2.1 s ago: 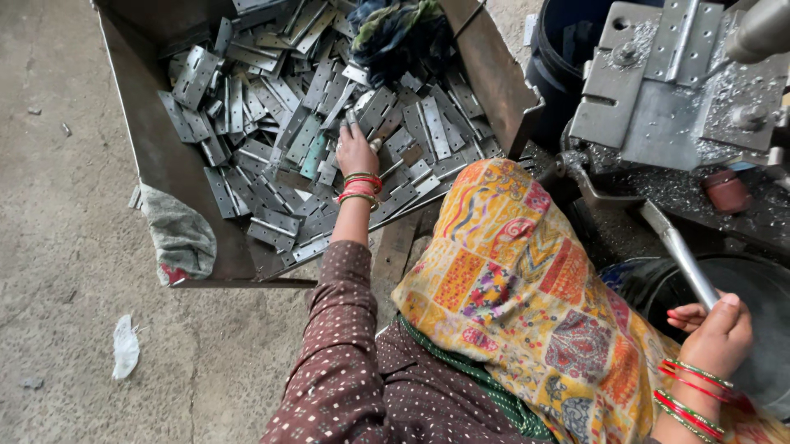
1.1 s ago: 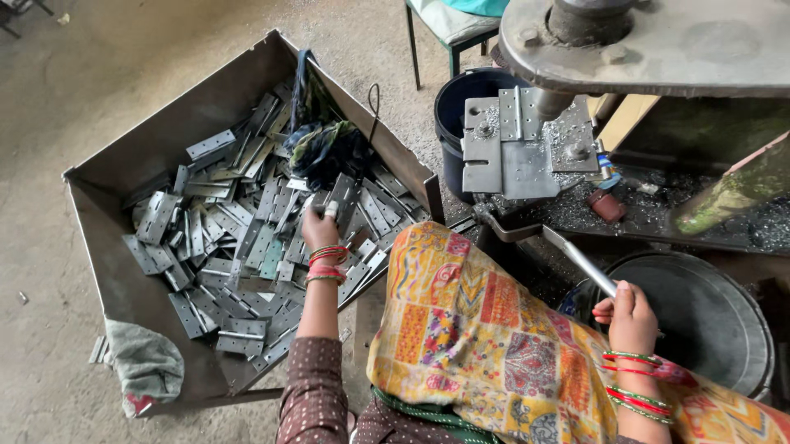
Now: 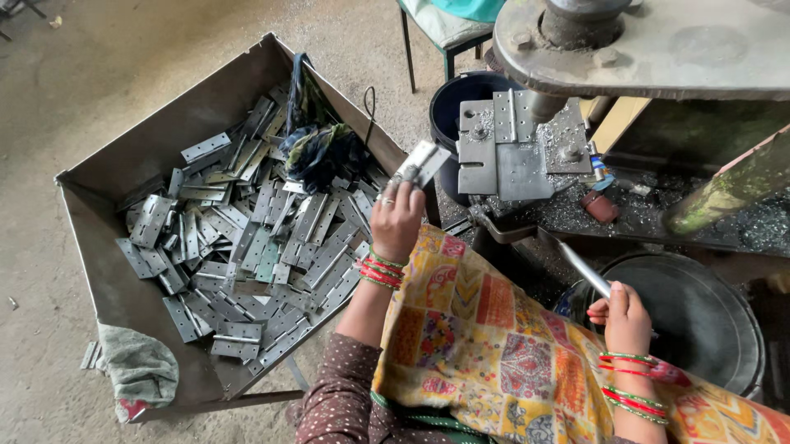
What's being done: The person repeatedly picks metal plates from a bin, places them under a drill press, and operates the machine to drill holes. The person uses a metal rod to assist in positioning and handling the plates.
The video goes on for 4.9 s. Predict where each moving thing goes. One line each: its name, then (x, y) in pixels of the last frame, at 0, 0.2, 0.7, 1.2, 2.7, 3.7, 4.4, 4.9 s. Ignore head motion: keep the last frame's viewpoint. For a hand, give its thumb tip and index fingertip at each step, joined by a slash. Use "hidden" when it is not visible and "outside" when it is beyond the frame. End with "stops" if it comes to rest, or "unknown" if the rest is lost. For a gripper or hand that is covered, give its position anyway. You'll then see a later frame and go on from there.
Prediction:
metal lever handle of the drill press: (580, 265) (578, 263) (568, 260) (569, 267) (551, 264) (551, 264) (559, 259) (556, 257)
steel hinge plate: (421, 166) (426, 168) (446, 164) (496, 173) (501, 151) (499, 138) (508, 179) (496, 162)
left hand: (417, 193)/(414, 197) (426, 196)/(425, 197) (432, 186)/(422, 177) (492, 216)/(487, 185) (501, 185)/(494, 180) (493, 175)/(492, 174) (502, 211)/(498, 206) (503, 191)/(505, 177)
right hand: (620, 286)/(604, 287) (618, 285)/(603, 286) (610, 285)/(597, 288) (600, 284)/(591, 283) (573, 296)/(581, 293) (571, 301)/(577, 297) (579, 283)/(585, 275) (578, 283)/(583, 275)

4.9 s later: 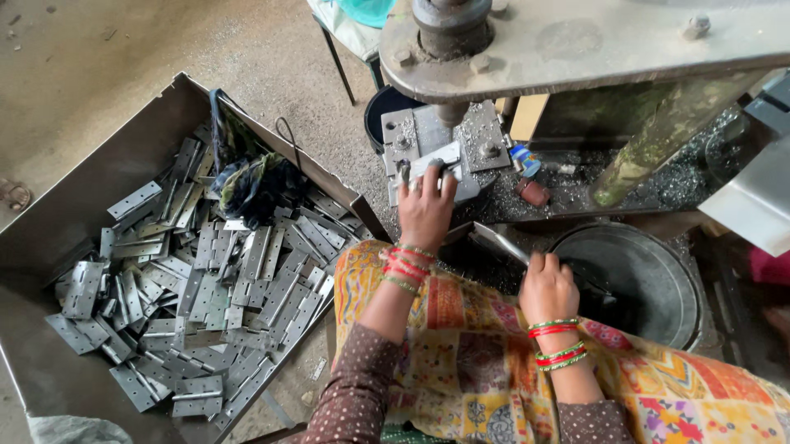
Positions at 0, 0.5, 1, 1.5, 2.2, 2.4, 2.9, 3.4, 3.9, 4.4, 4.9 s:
metal lever handle of the drill press: (509, 247) (511, 248) (507, 247) (506, 261) (511, 245) (507, 262) (510, 262) (525, 237) (515, 237) (510, 248) (507, 250)
steel hinge plate: (436, 164) (441, 179) (443, 165) (441, 162) (441, 135) (441, 131) (442, 124) (430, 122) stops
steel hinge plate: hidden hidden hidden hidden hidden hidden hidden hidden hidden (309, 183) (432, 176)
left hand: (446, 191)/(445, 177) (443, 217)/(424, 187) (460, 193)/(439, 177) (450, 195)/(438, 182) (445, 170)/(440, 162) (446, 168)/(441, 162) (441, 163)/(440, 163) (296, 251)/(278, 239) (335, 208)/(336, 205) (294, 198)/(290, 190) (433, 209)/(414, 181)
right hand: (533, 269)/(536, 260) (533, 266)/(535, 262) (531, 269)/(532, 257) (530, 292)/(538, 280) (529, 282)/(540, 274) (526, 294)/(537, 278) (532, 296)/(539, 282) (546, 268)/(554, 258) (533, 266)/(544, 255) (526, 273)/(535, 258) (518, 275)/(528, 261)

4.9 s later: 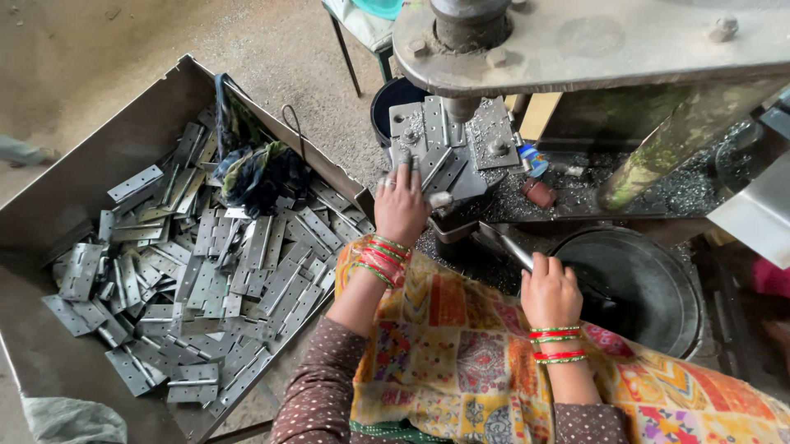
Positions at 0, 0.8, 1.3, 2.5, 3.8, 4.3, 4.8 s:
metal lever handle of the drill press: (512, 248) (504, 257) (501, 260) (508, 249) (503, 261) (503, 260) (512, 245)
steel hinge plate: (438, 170) (443, 163) (441, 161) (443, 150) (440, 134) (436, 120) (465, 188)
left hand: (439, 204)/(420, 175) (455, 195)/(440, 179) (448, 194)/(436, 177) (447, 183)/(440, 178) (443, 174)/(440, 168) (435, 155)/(435, 152) (456, 216)/(456, 204)
right hand: (523, 274)/(534, 259) (532, 278)/(538, 275) (520, 290)/(531, 281) (530, 283)/(538, 274) (527, 295)/(534, 282) (526, 295)/(534, 280) (538, 271)/(538, 268)

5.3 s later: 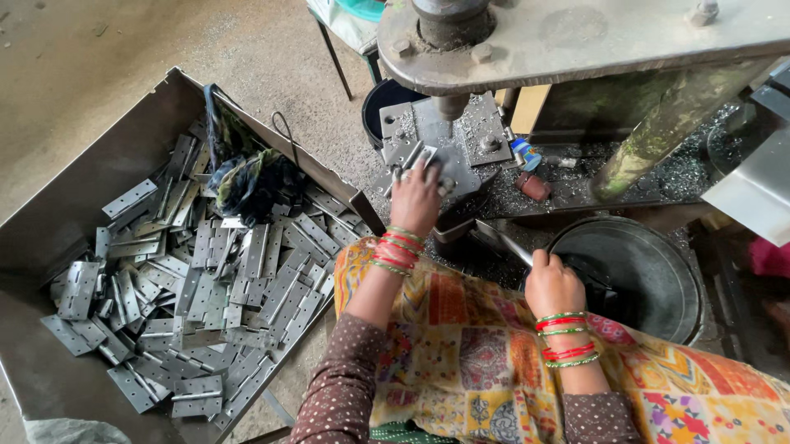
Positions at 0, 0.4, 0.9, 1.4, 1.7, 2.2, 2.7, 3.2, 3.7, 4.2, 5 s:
metal lever handle of the drill press: (511, 245) (513, 245) (508, 253) (510, 257) (509, 250) (511, 247) (510, 246) (509, 246) (509, 249) (530, 241) (531, 231)
steel hinge plate: (413, 165) (435, 169) (445, 157) (440, 148) (439, 148) (438, 129) (436, 132) (436, 126) (436, 119) (434, 113) (434, 113)
left hand: (431, 184)/(428, 160) (452, 200)/(424, 179) (458, 188)/(442, 174) (449, 175)/(441, 167) (444, 177)/(438, 171) (442, 174)/(438, 163) (416, 205)/(406, 171) (447, 161)/(426, 161) (448, 161)/(428, 156) (378, 214)/(364, 194) (304, 312)/(270, 302)
right hand: (540, 265)/(542, 266) (540, 266)/(542, 266) (538, 272)/(546, 275) (528, 289)/(540, 275) (531, 289)/(545, 273) (533, 281)/(542, 270) (538, 264)/(540, 264) (540, 272)/(540, 270) (534, 287)/(544, 277) (543, 279)/(567, 270) (562, 269)/(572, 263)

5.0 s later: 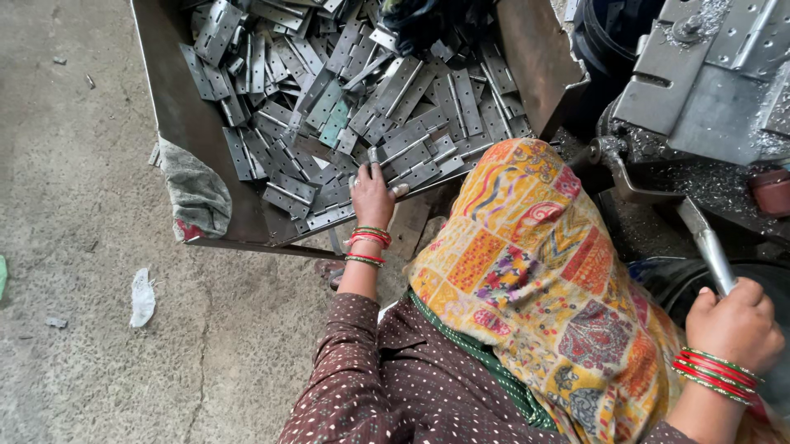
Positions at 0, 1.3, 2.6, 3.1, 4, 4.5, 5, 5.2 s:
metal lever handle of the drill press: (710, 247) (710, 248) (695, 254) (686, 258) (641, 257) (641, 252) (641, 254) (648, 255)
steel hinge plate: (402, 150) (413, 147) (535, 101) (738, 138) (734, 122) (736, 93) (755, 66) (751, 70)
left hand: (400, 189)/(374, 161) (402, 184)/(385, 155) (479, 123)/(494, 105) (660, 180)/(658, 138) (666, 159)/(670, 132) (679, 132)/(670, 123) (678, 122)/(674, 112) (670, 128)/(665, 121)
right hand: (713, 305)/(735, 308) (714, 306)/(735, 305) (687, 296)/(717, 295) (678, 294)/(705, 297) (623, 299)/(660, 290) (625, 301)/(660, 290) (635, 297)/(664, 289) (636, 303)/(671, 297)

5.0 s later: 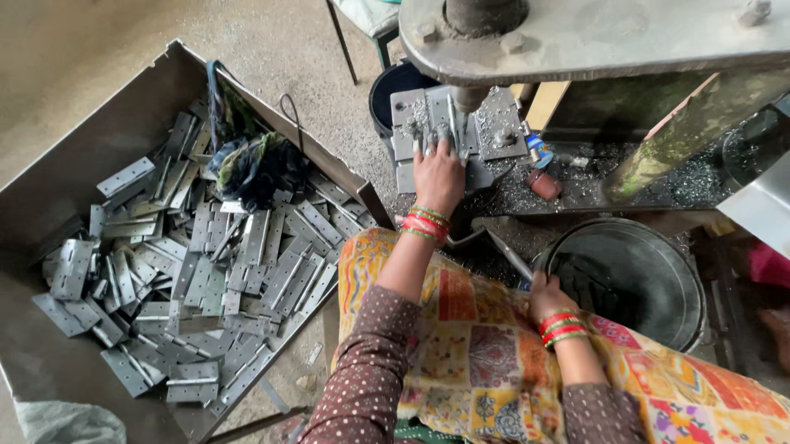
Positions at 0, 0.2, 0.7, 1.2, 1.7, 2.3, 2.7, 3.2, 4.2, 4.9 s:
metal lever handle of the drill press: (510, 255) (512, 254) (514, 257) (521, 242) (520, 247) (523, 245) (522, 247) (523, 243) (518, 245) (513, 254)
steel hinge plate: (452, 121) (451, 124) (449, 112) (468, 189) (424, 161) (479, 174) (475, 166) (461, 162) (452, 152) (453, 125)
left hand: (454, 163)/(450, 158) (451, 169)/(447, 165) (444, 150)/(444, 153) (454, 216)/(455, 200) (446, 181)/(442, 161) (474, 204)/(455, 194) (478, 218)/(472, 185) (467, 210)/(469, 182) (454, 185)/(450, 181) (456, 165)/(452, 164)
right hand: (527, 290)/(541, 273) (528, 295)/(547, 276) (539, 293)/(546, 277) (537, 269)/(550, 266) (537, 269)/(550, 266) (540, 269)/(552, 265) (538, 269)/(549, 265) (538, 269)/(551, 266) (529, 282)/(548, 271) (530, 291)/(544, 269)

